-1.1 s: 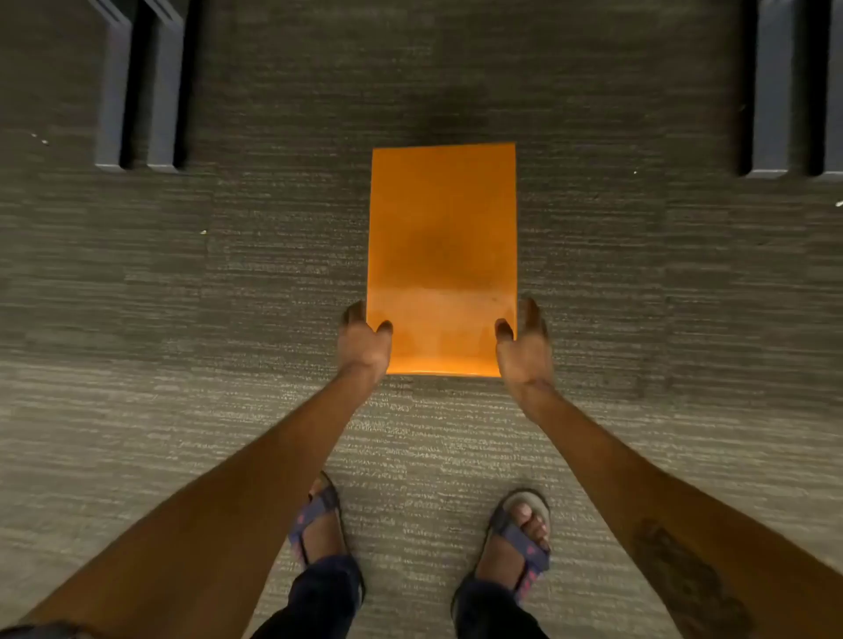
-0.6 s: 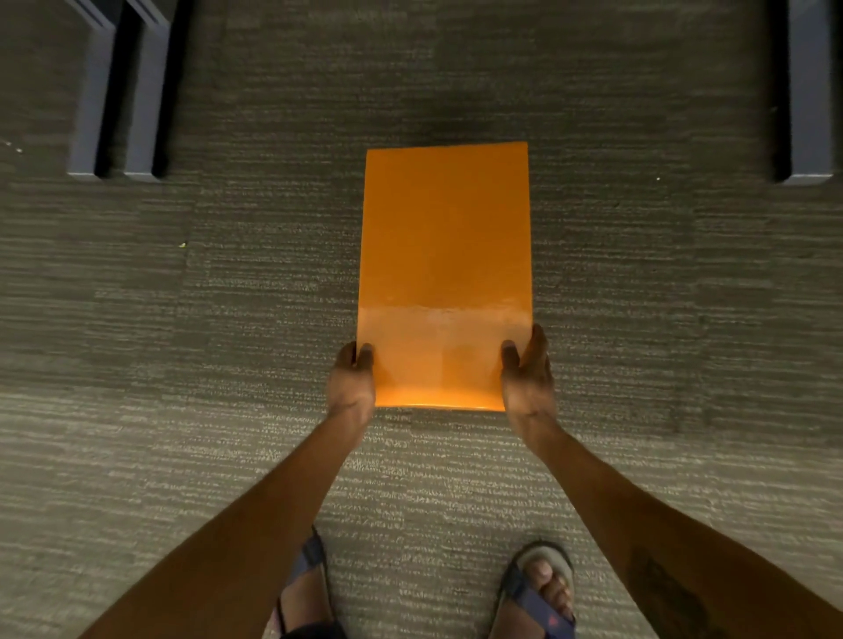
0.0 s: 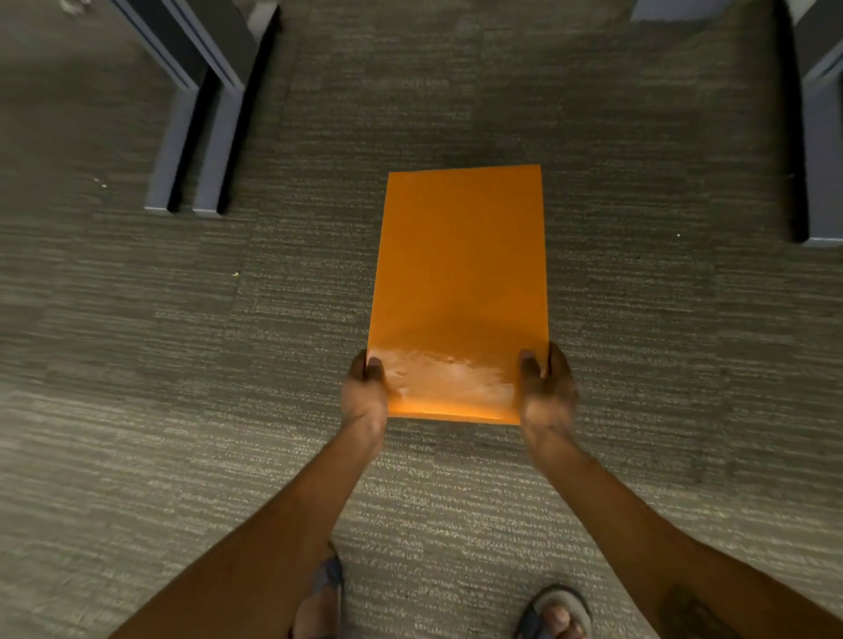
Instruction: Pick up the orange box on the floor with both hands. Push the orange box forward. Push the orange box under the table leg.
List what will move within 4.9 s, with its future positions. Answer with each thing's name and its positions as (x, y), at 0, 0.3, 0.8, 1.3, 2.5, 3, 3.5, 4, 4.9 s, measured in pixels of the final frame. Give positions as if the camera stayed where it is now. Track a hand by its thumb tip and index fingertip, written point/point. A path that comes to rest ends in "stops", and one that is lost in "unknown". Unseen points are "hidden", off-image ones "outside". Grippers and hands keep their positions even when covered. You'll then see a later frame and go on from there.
orange box: (461, 292) (426, 255) (368, 197) (341, 173) (333, 177) (337, 162) (327, 152) (290, 127) (245, 113)
left hand: (374, 360)/(382, 352) (337, 318)/(352, 316) (291, 242)/(306, 240) (273, 219)/(289, 219) (277, 219)/(264, 217) (284, 210)/(286, 211) (265, 199)/(277, 203) (228, 170)/(237, 171) (194, 157)/(184, 154)
right hand: (531, 348)/(532, 340) (492, 316)/(490, 309) (424, 243)/(423, 244) (394, 214)/(394, 219) (377, 220)/(399, 216) (378, 212)/(386, 209) (372, 204)/(378, 200) (333, 173)/(345, 167) (282, 153)/(306, 148)

